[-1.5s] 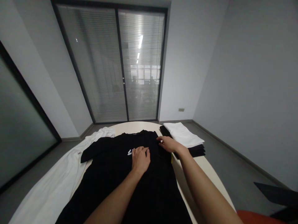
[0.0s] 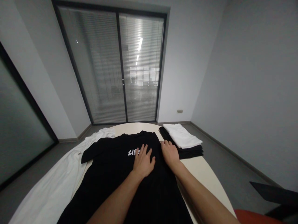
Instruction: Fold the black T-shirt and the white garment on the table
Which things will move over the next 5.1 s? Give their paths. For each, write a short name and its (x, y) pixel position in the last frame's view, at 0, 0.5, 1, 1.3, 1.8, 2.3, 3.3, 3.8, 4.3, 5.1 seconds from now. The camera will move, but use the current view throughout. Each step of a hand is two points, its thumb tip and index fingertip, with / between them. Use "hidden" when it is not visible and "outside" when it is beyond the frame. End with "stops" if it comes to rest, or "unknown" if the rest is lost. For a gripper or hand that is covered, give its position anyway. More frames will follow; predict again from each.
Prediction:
black T-shirt with white and yellow print: (128, 173) (128, 172) (127, 171) (132, 171) (130, 171) (131, 170) (130, 168) (130, 170) (130, 177) (127, 184)
left hand: (154, 157)/(152, 150) (152, 157)/(153, 152) (150, 157)/(149, 149) (144, 149)/(141, 143) (117, 140)/(116, 139) (123, 139)/(120, 132) (126, 147)/(125, 141) (133, 151)/(128, 144) (132, 151)/(128, 144) (165, 193)/(167, 176)
right hand: (163, 147)/(160, 144) (156, 143)/(154, 143) (147, 139)/(150, 135) (149, 140)/(151, 136) (147, 141)/(150, 137) unknown

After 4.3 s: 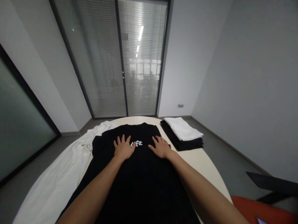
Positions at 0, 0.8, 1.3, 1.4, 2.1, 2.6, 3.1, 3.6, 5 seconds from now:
black T-shirt with white and yellow print: (133, 167) (130, 172) stops
left hand: (134, 143)/(130, 136) (166, 181)/(169, 165) outside outside outside outside/(184, 198) outside/(182, 197) outside/(182, 198) outside
right hand: (149, 144)/(153, 137) (157, 145)/(153, 142) (157, 146)/(153, 142) (158, 146)/(153, 142) (162, 146)/(159, 140) (163, 146)/(163, 139) (166, 144)/(166, 143) stops

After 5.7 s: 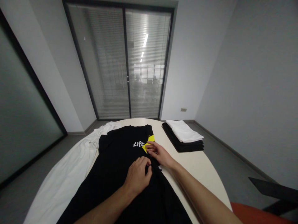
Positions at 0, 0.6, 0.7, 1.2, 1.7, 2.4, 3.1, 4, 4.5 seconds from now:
black T-shirt with white and yellow print: (125, 169) (125, 170) (125, 170) (125, 170) (128, 171) (129, 171) (129, 172) (133, 171) (134, 171)
left hand: (148, 166)/(150, 166) (155, 190)/(164, 189) (154, 197)/(161, 194) outside/(158, 220) (169, 221)/(175, 215) outside outside outside outside
right hand: (149, 152)/(146, 143) (154, 154)/(149, 149) (154, 154)/(149, 149) (153, 156)/(147, 152) (154, 155)/(149, 150) (153, 155)/(149, 150) (158, 146)/(159, 147) (159, 145)/(162, 144) (155, 152)/(157, 153)

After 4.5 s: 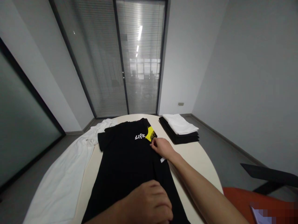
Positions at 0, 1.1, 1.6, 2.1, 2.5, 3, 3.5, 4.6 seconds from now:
left hand: (173, 222)/(169, 217) outside/(173, 209) outside unknown
right hand: (151, 145)/(153, 146) (152, 146)/(152, 146) (152, 146)/(152, 146) (150, 146)/(153, 146) (150, 142)/(152, 142) (148, 143)/(146, 142) (151, 145)/(146, 146) (148, 143)/(145, 141)

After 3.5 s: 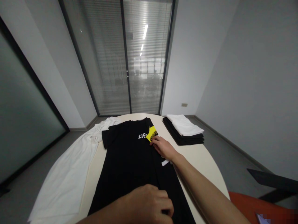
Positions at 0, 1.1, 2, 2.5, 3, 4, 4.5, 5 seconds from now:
black T-shirt with white and yellow print: (136, 163) (137, 162) (136, 157) (136, 153) (136, 153) (137, 153) (137, 155) (146, 155)
left hand: outside/(171, 223) outside/(181, 201) (155, 163)/(156, 150) (153, 155)/(154, 145) (153, 156)/(152, 145) (163, 167)/(168, 160) (181, 183)/(176, 183) (190, 187)/(189, 183)
right hand: (154, 145)/(150, 145) (152, 143)/(149, 141) (151, 132)/(151, 130) (145, 124)/(148, 123) (144, 124)/(144, 122) (154, 130)/(156, 131) (157, 131)/(157, 132) (165, 130)/(165, 128)

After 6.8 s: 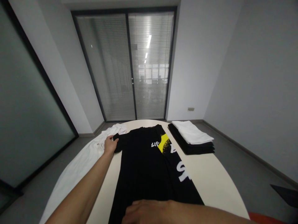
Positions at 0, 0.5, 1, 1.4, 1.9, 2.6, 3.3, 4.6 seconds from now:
left hand: (117, 138)/(115, 136) (119, 141)/(118, 135) (126, 146)/(124, 138) (128, 152)/(124, 143) (125, 151)/(125, 147) (122, 149)/(124, 147) (125, 153)/(129, 148) (125, 149)/(127, 149)
right hand: outside (134, 155)/(132, 152) (136, 136)/(140, 134) (144, 135)/(142, 133) (143, 138)/(141, 135) (132, 152)/(132, 145) (133, 150)/(130, 143) (132, 138)/(131, 135)

